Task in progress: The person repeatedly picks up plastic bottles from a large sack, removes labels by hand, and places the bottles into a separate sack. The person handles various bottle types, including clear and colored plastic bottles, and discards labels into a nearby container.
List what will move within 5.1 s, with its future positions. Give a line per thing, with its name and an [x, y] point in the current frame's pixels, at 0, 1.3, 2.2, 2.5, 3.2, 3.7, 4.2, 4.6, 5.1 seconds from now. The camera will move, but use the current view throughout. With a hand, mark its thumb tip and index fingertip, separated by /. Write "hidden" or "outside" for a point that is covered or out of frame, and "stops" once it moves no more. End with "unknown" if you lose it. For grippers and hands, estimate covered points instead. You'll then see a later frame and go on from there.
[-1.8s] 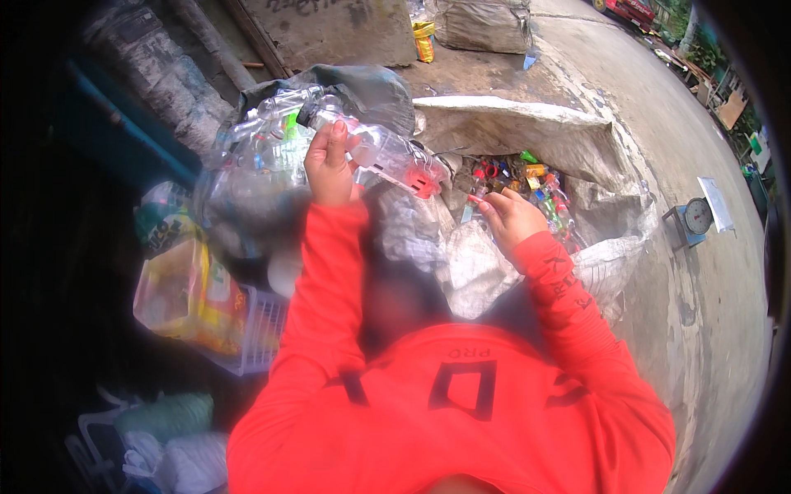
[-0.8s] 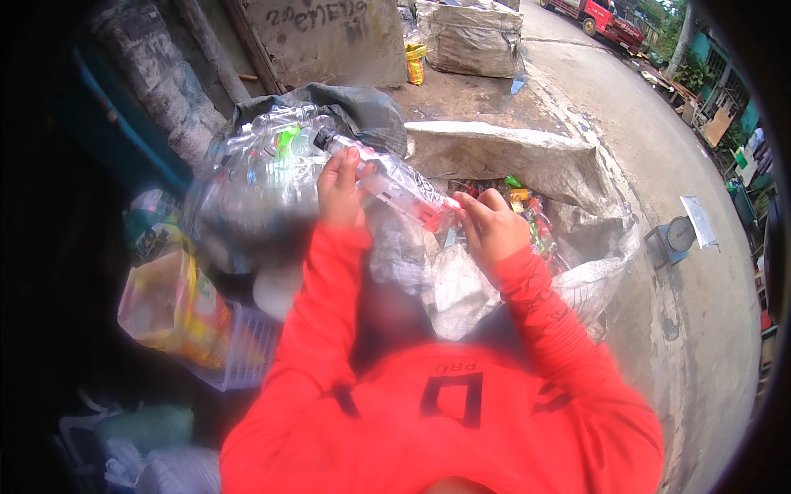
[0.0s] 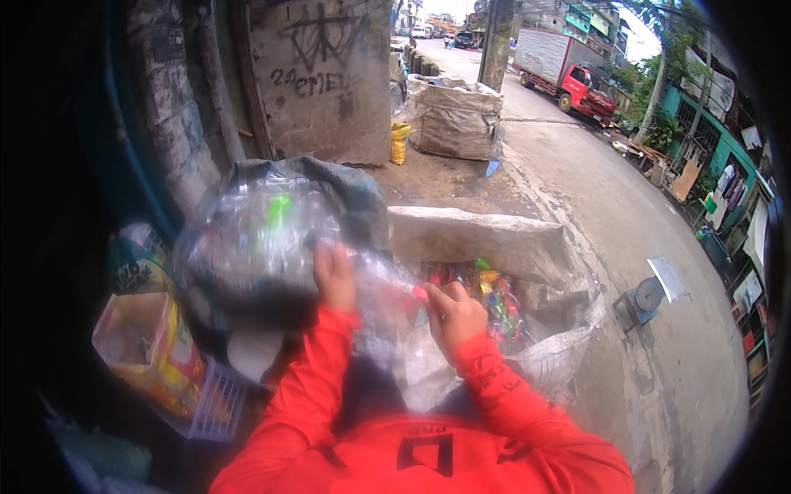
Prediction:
clear plastic bottle with reddish base: [374, 277] [370, 286] [351, 283] [324, 322] [257, 346] [141, 339] [143, 337] [228, 325] [316, 329]
red-handled cutter knife: [418, 293] [409, 306] [417, 303] [405, 276] [297, 292] [327, 315] [350, 316] [337, 321] [348, 324]
clear printed bottle label: [384, 283] [373, 305] [356, 297] [317, 343] [248, 361] [242, 349] [237, 338] [234, 330] [318, 340]
black bottle cap: [315, 242] [333, 232] [296, 237] [297, 268] [210, 299] hidden hidden hidden [288, 273]
left hand: [334, 249]/[333, 246] [355, 249]/[353, 248] [314, 244]/[318, 244] [313, 297]/[315, 276] [220, 315]/[226, 305] [120, 344]/[130, 337] [120, 344]/[130, 341] [195, 303]/[192, 290] [303, 301]/[297, 275]
right hand: [426, 303]/[426, 291] [412, 316]/[420, 302] [425, 305]/[429, 315] [398, 279]/[398, 294] [295, 300]/[295, 296] [321, 323]/[322, 317] [345, 327]/[344, 322] [331, 340]/[333, 315] [339, 343]/[340, 319]

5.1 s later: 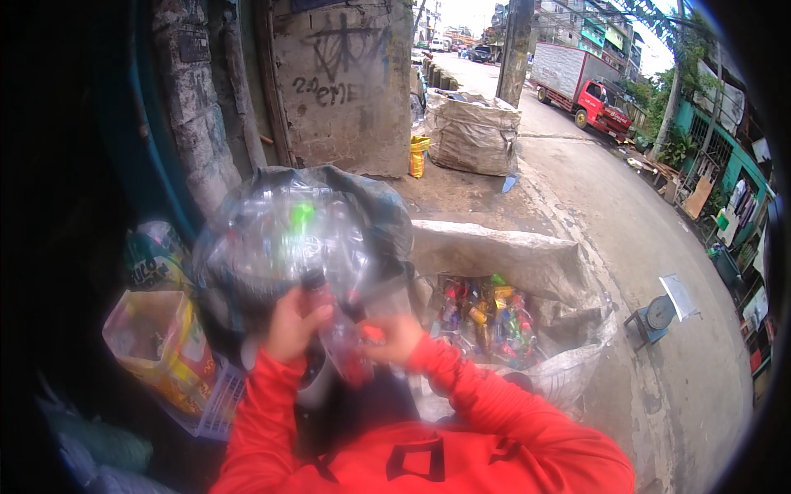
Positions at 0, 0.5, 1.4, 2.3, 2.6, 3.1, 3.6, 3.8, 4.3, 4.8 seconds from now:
clear plastic bottle with reddish base: [339, 336] [345, 340] [314, 305] [189, 392] [198, 405] [331, 326] [469, 316] [477, 327] [450, 316] [444, 327]
red-handled cutter knife: [370, 332] [378, 323] [369, 375] [237, 277] [191, 294] [374, 338] [498, 343] [506, 351] [494, 341] [485, 342]
clear printed bottle label: [344, 346] [349, 354] [352, 344] [196, 313] [157, 345] hidden hidden hidden hidden hidden
black bottle cap: [313, 280] [318, 273] [257, 282] [147, 382] [160, 399] [295, 346] [445, 274] [450, 286] [416, 274] [404, 283]
gray-white cloth rag: hidden hidden hidden hidden hidden hidden [397, 331] [405, 335] [385, 307] [379, 313]
left hand: [327, 308]/[322, 283] [326, 300]/[328, 277] [265, 281]/[268, 281] [154, 384]/[156, 377] [169, 399]/[167, 393] [284, 305]/[288, 293] [387, 369]/[394, 354] [384, 324]/[381, 324] [368, 276]/[390, 271] [336, 287]/[361, 280]
right hand: [360, 351]/[361, 328] [367, 334]/[362, 321] [362, 368]/[359, 360] [226, 299]/[224, 298] [180, 309]/[186, 298] [375, 334]/[352, 333] [500, 343]/[480, 334] [507, 349]/[488, 342] [493, 339]/[467, 337] [482, 343]/[457, 342]

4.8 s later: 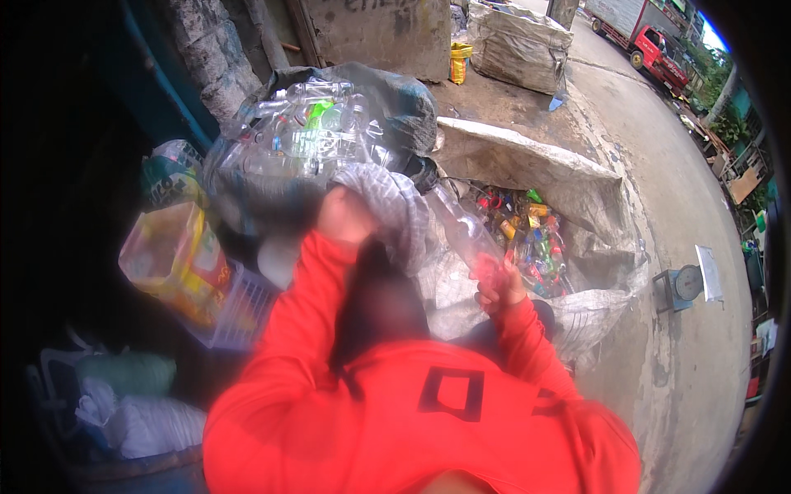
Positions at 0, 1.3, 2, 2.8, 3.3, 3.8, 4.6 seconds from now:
clear plastic bottle with reddish base: [467, 235] [426, 239] [395, 219] [390, 242] [361, 271] [343, 277] [404, 254]
red-handled cutter knife: [510, 259] [502, 256] [463, 234] [452, 250] [429, 268] [418, 260] [468, 264]
black bottle cap: [426, 182] [393, 205] hidden hidden hidden hidden [357, 228]
gray-white cloth rag: [388, 210] [368, 211] [352, 220] [361, 246] [338, 268] [336, 280] [387, 273]
left hand: [348, 182]/[377, 175] [357, 201]/[365, 190] [343, 214]/[346, 194] [331, 228]/[337, 215] [311, 269]/[309, 255] [302, 271]/[303, 260] [351, 243]/[355, 208]
right hand: [506, 260]/[479, 254] [500, 245]/[468, 261] [444, 234]/[438, 243] [427, 252]/[427, 243] [407, 285]/[407, 269] [396, 283]/[396, 264] [460, 265]/[443, 264]

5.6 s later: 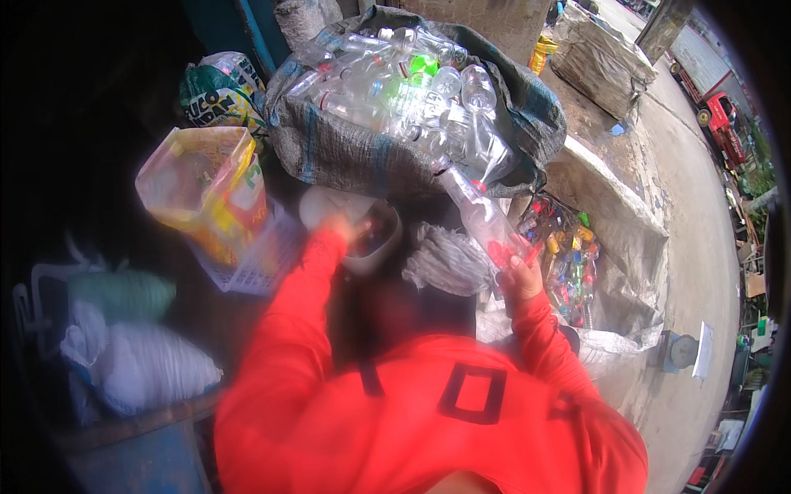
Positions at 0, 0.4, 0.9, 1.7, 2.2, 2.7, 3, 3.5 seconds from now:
clear plastic bottle with reddish base: [484, 220] [452, 65] [452, 65] hidden hidden hidden hidden hidden
red-handled cutter knife: [533, 254] [517, 64] [548, 151] [571, 32] [444, 277] [540, 270] [518, 289] [521, 282]
gray woven sack with blue stripes: [412, 105] [401, 105] [407, 104] [396, 101] [453, 95] stops
left hand: [366, 219]/[343, 210] [297, 160]/[289, 161] [210, 64]/[223, 66] [177, 75]/[190, 78] [428, 258]/[429, 242] [391, 256]/[384, 238] [375, 254]/[362, 242] [400, 249]/[383, 238]
right hand: [512, 253]/[514, 231] [490, 68]/[524, 54] [526, 154]/[527, 160] [544, 36]/[535, 46] [441, 285]/[442, 263] [527, 267]/[528, 274] [524, 293]/[521, 294] [522, 287]/[523, 285]

